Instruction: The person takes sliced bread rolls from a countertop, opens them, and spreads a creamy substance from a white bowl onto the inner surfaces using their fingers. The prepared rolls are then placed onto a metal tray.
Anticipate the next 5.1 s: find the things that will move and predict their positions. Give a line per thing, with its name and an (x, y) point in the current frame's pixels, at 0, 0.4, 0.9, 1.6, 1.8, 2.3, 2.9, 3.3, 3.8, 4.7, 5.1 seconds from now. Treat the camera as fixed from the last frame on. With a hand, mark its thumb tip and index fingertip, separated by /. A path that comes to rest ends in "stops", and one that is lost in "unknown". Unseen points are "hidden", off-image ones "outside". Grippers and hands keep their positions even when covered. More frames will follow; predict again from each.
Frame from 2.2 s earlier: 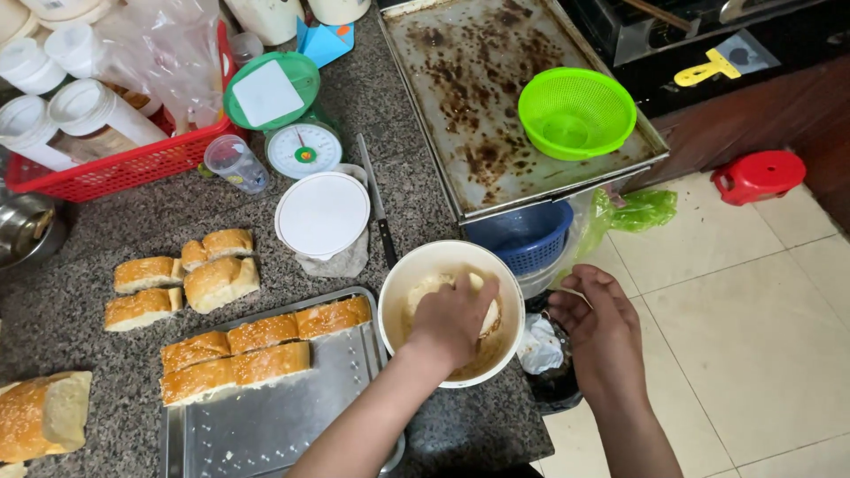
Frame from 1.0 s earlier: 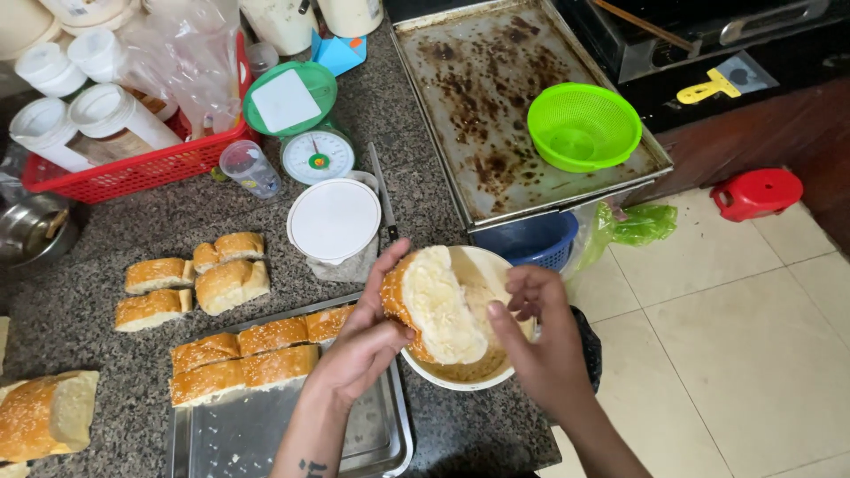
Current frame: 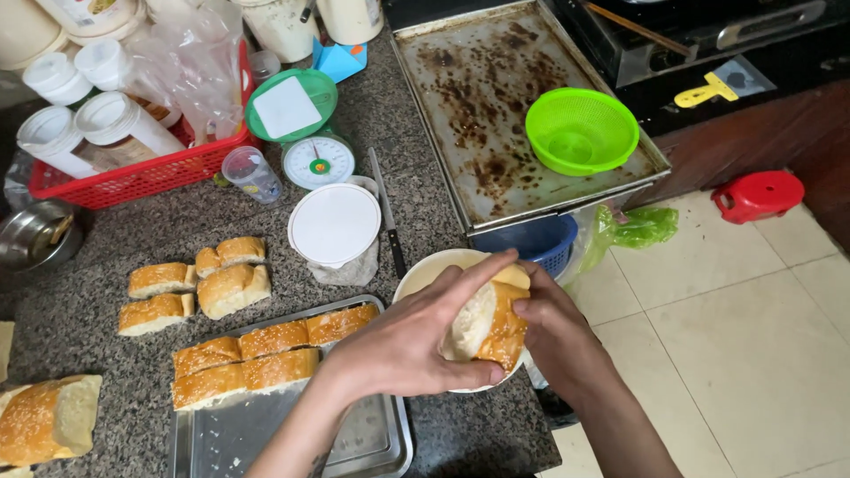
sesame bread slice: (489, 323) (482, 313) (486, 322) (451, 307) (434, 304) (430, 318) (412, 327) (357, 348) (304, 393) (351, 355) (354, 355)
thin wooden toothpick: hidden hidden hidden (564, 279) (501, 290) (470, 323) hidden hidden hidden hidden hidden
left hand: (505, 380)/(516, 253) (479, 364)/(500, 305) (473, 355)/(493, 314) (446, 340)/(459, 270) (405, 337)/(416, 254) (405, 349)/(413, 262) (394, 357)/(396, 268) (347, 380)/(343, 288) (307, 417)/(270, 389) (346, 391)/(331, 358) (347, 396)/(333, 358)
right hand: (517, 308)/(501, 274) (593, 267)/(590, 246) (594, 266)/(580, 252) (579, 279)/(572, 272) (502, 302)/(494, 285) (483, 316)/(482, 317) (457, 333)/(483, 302) (403, 359)/(427, 289) (370, 404)/(377, 388) (396, 347)/(404, 340) (399, 347)/(407, 337)

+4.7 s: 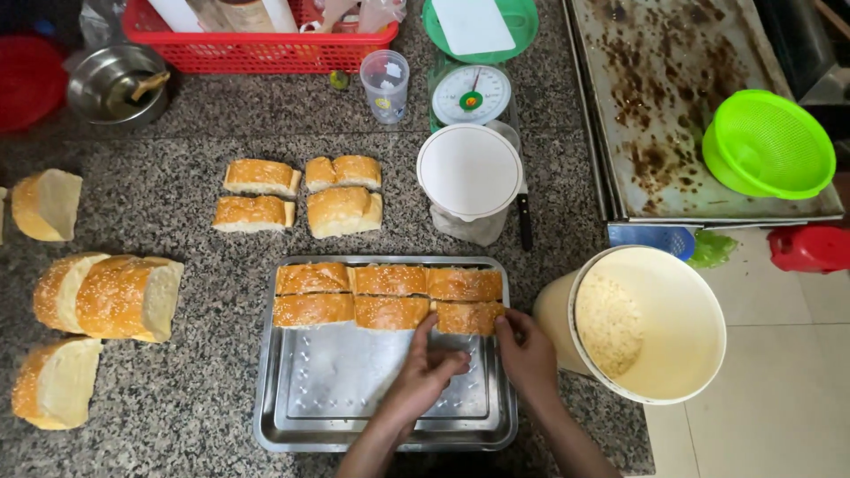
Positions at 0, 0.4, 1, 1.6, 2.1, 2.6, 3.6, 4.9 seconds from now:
sesame bread slice: (56, 382) (56, 382) (56, 382) (78, 368) (47, 359) (33, 395) (730, 325) (687, 319)
left hand: (465, 355)/(436, 312) (464, 360)/(436, 312) (373, 367)/(354, 321) (48, 395)/(82, 413) (21, 353)/(24, 400) (27, 408)/outside (695, 376)/(721, 279) (628, 345)/(680, 269)
right hand: (503, 318)/(502, 311) (501, 318)/(502, 308) (496, 321)/(506, 294) (373, 281)/(377, 263) (361, 288)/(357, 274) (332, 331)/(325, 300) (800, 327)/(794, 306) (771, 311)/(762, 297)

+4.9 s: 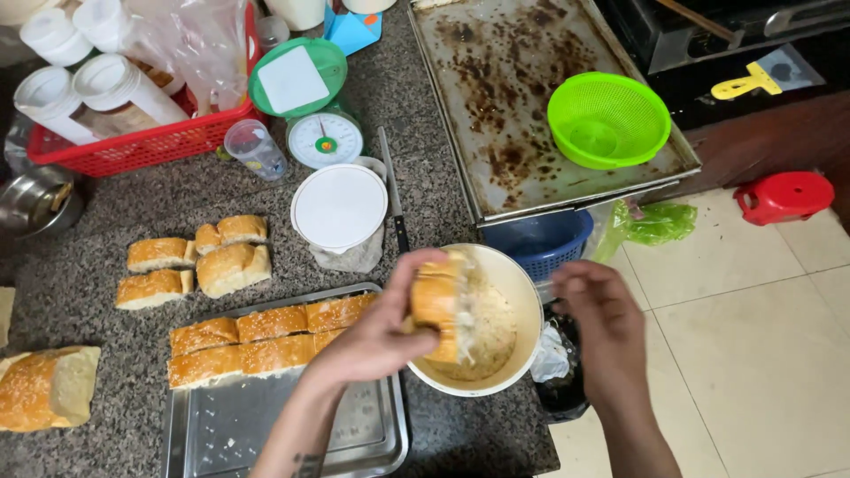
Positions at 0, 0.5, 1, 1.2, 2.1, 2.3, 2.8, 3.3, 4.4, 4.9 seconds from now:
sesame bread slice: (441, 309) (431, 313) (431, 320) (418, 327) (418, 304) (456, 302) (480, 343) (489, 323) (440, 310) (432, 326)
left hand: (423, 344)/(448, 262) (402, 347)/(415, 251) (410, 353)/(421, 259) (393, 358)/(409, 266) (411, 342)/(374, 238) (431, 347)/(403, 263) (488, 389)/(524, 274) (475, 358)/(497, 312) (407, 342)/(418, 257) (409, 355)/(418, 264)
right hand: (571, 282)/(565, 270) (486, 331)/(476, 303) (471, 338)/(466, 338) (502, 319)/(497, 317) (436, 380)/(460, 300) (476, 345)/(483, 271) (504, 331)/(487, 280) (592, 272)/(571, 255) (501, 310)/(491, 292) (467, 347)/(487, 286)

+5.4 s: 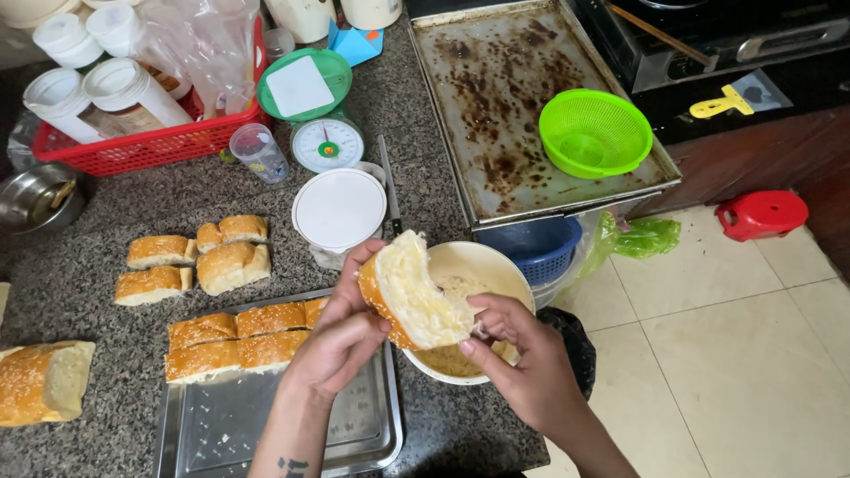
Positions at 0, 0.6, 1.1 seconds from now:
sesame bread slice: (413, 293) (398, 301) (335, 342)
left hand: (386, 332)/(384, 247) (375, 340)/(372, 256) (318, 383)/(302, 301)
right hand: (466, 346)/(469, 304) (489, 332)/(485, 326) (395, 356)/(399, 302)

